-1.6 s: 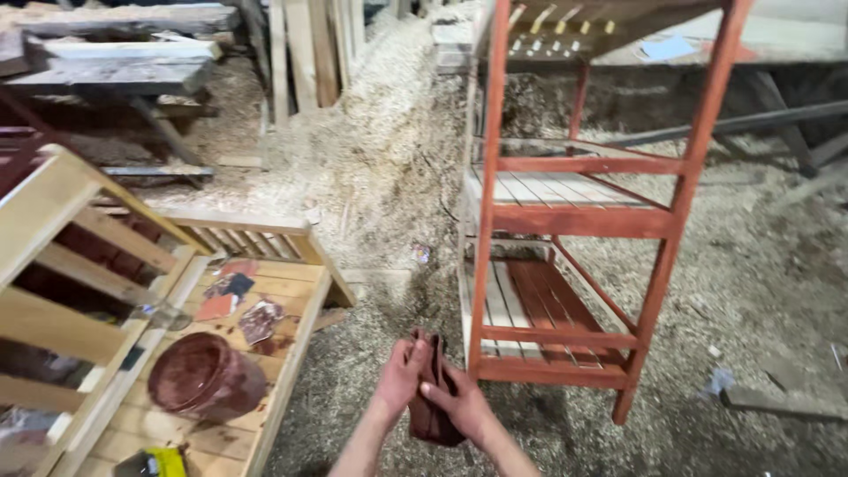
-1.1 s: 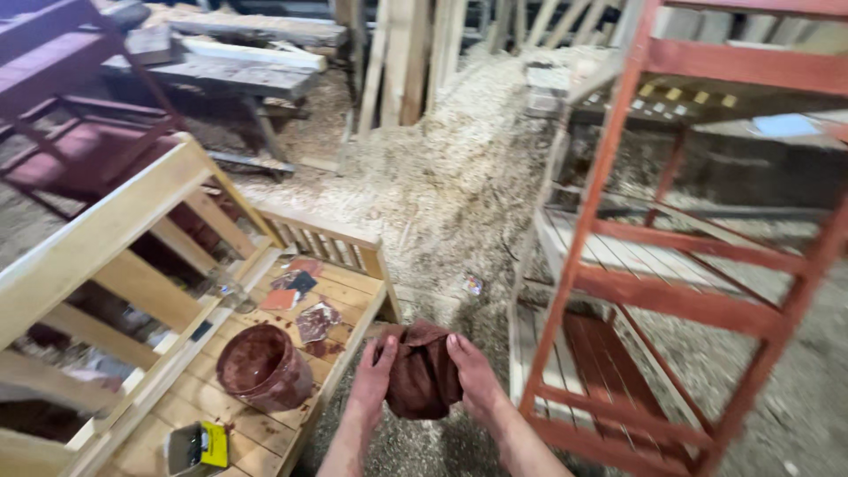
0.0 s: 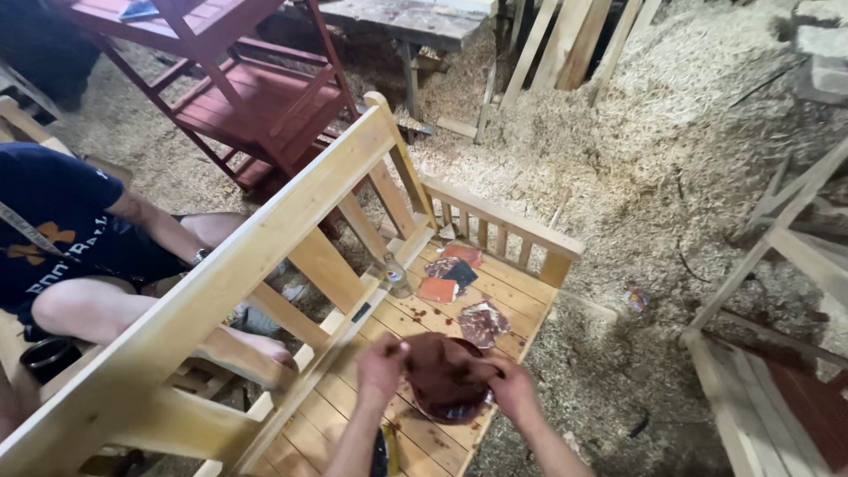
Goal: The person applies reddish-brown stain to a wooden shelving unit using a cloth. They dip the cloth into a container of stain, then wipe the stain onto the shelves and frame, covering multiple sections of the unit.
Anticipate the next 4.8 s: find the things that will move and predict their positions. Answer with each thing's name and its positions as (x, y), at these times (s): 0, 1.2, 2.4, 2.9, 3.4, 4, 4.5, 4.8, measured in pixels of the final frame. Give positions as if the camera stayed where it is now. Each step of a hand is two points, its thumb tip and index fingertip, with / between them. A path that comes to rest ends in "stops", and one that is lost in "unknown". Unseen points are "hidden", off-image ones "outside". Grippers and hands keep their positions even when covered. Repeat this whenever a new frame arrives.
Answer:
partly stained three-tier wooden shelving unit: (788, 311) (788, 311) (788, 311) outside outside outside outside outside
left hand: (408, 348)/(400, 353) (584, 359)/(582, 353) outside outside outside outside outside outside
right hand: (487, 371)/(480, 358) (592, 379)/(588, 369) outside outside outside outside outside outside

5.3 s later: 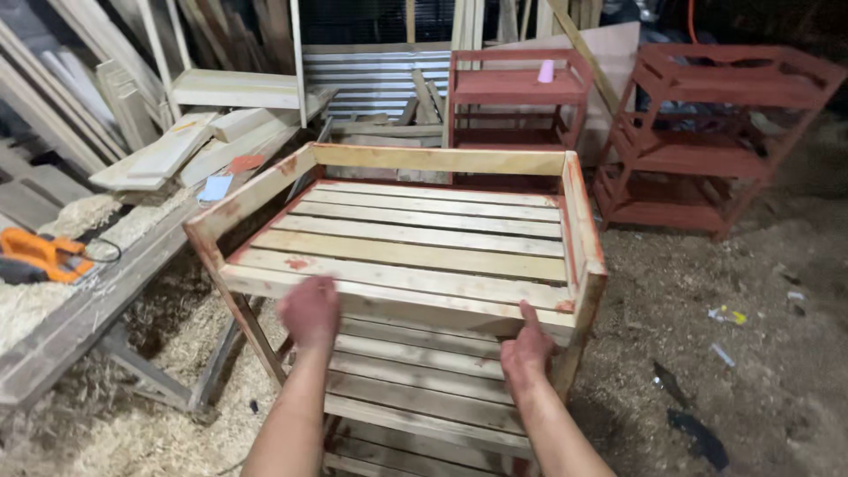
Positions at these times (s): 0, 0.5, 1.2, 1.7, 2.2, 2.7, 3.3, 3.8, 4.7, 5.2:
partly stained three-tier wooden shelving unit: (411, 338) (409, 334) (379, 324) (377, 270) (379, 226) (346, 213) (313, 212) (277, 223) (220, 257) (214, 265)
left hand: (336, 284)/(322, 284) (281, 267)/(287, 274) (236, 288)/(239, 290) (243, 250)/(244, 261) (267, 221)/(268, 239) (221, 226)/(221, 225) (204, 281)/(206, 282) (155, 289)/(143, 295) (102, 317)/(94, 337) (42, 343)/(44, 398)
right hand: (528, 300)/(533, 304) (541, 307)/(575, 347) (490, 270)/(524, 296) (465, 182)/(488, 190) (449, 146)/(473, 160) (394, 125)/(426, 138) (359, 121)/(381, 130) (296, 137)/(294, 144) (257, 179)/(256, 185) (237, 170)/(235, 175)

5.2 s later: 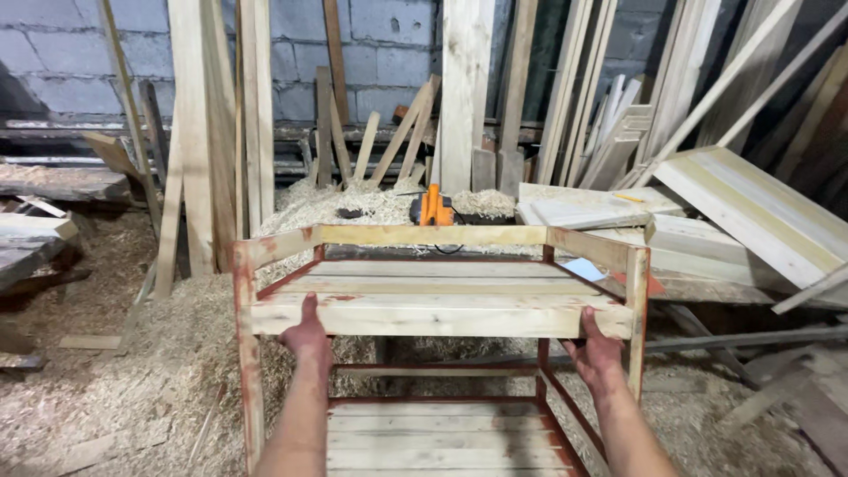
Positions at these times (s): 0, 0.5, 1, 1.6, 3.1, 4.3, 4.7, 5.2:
partly stained three-tier wooden shelving unit: (437, 364) (436, 356) outside stops
left hand: (312, 293)/(291, 317) (310, 282)/(293, 314) (329, 296)/(335, 305) (329, 393)/(335, 397) outside outside outside outside
right hand: (587, 308)/(588, 305) (569, 303)/(574, 296) (515, 343)/(518, 345) (447, 407)/(440, 395) outside outside outside outside

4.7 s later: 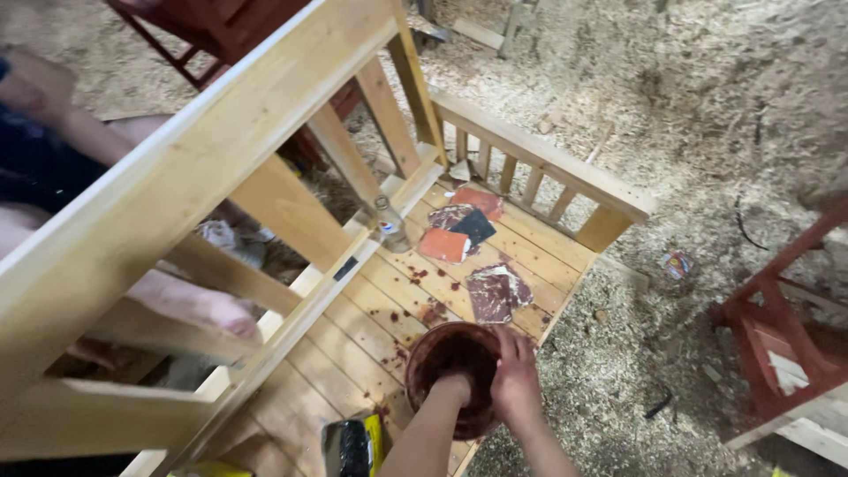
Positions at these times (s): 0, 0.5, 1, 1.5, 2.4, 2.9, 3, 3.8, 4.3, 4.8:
reddish-brown staining cloth: (461, 367) (459, 374) (466, 384) (469, 379) (479, 395) (475, 381) stops
left hand: (486, 391)/(488, 377) (464, 411)/(468, 405) (474, 403)/(469, 387) (462, 375)/(474, 346) (478, 392)/(499, 389) (465, 363)/(472, 342) (482, 359)/(466, 333) (447, 333)/(467, 333) (458, 346)/(464, 338) (471, 345)/(465, 339)
right hand: (504, 364)/(499, 323) (504, 367)/(498, 329) (500, 374)/(509, 333) (506, 374)/(519, 342) (492, 351)/(470, 360) (488, 354)/(472, 349) (492, 352)/(476, 347) (510, 352)/(486, 351) (501, 354)/(481, 357) (486, 341)/(468, 349)

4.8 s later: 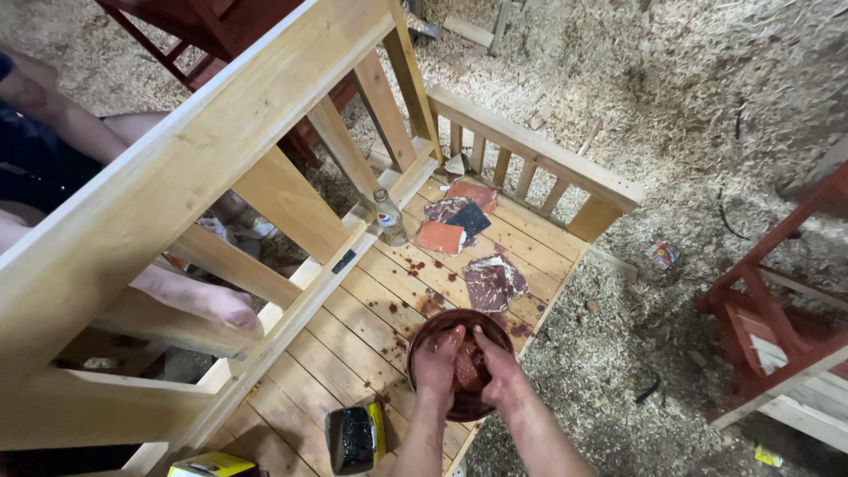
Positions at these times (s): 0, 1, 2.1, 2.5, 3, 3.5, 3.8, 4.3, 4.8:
reddish-brown staining cloth: (468, 363) (470, 372) (456, 365) (454, 368) (452, 371) (450, 364) (467, 356) (462, 368) (467, 358)
left hand: (461, 329)/(455, 324) (459, 335)/(456, 333) (449, 324)/(461, 313) (446, 337)/(464, 334) (449, 335)/(466, 345) (441, 327)/(456, 322) (461, 329)/(469, 331) (481, 357)/(479, 334) (489, 343)/(484, 332)
right hand: (475, 326)/(458, 334) (475, 338)/(464, 335) (470, 341)/(473, 348) (462, 343)/(470, 348) (464, 346)/(473, 351) (458, 340)/(469, 344) (461, 352)/(475, 339) (453, 388)/(440, 362) (452, 382)/(452, 361)

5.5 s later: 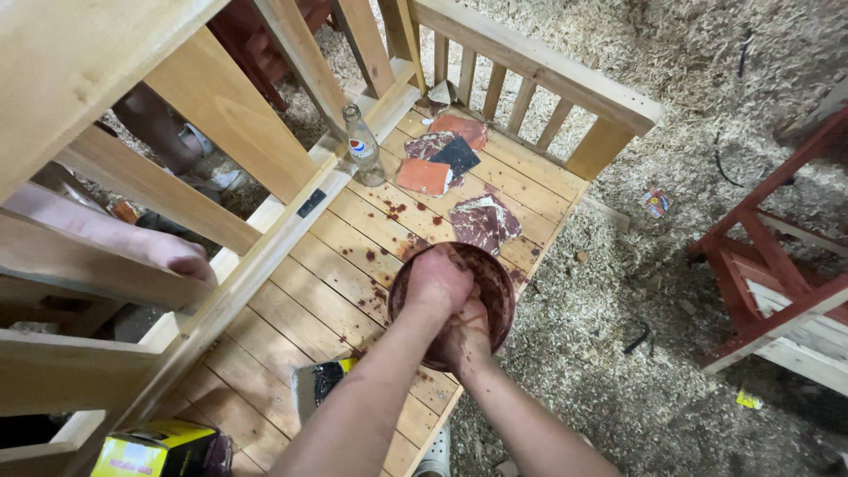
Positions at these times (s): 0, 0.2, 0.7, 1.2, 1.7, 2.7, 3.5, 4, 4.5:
reddish-brown staining cloth: (464, 294) (468, 293) (454, 289) (455, 268) (447, 286) outside outside outside outside
left hand: (465, 272)/(450, 258) (463, 268)/(449, 250) (451, 246)/(448, 247) (441, 267)/(440, 286) (401, 255)/(428, 248) outside outside outside unknown
right hand: (456, 297)/(443, 287) (455, 296)/(449, 285) (446, 315)/(450, 279) (464, 266)/(460, 262) (449, 282)/(473, 253) outside unknown

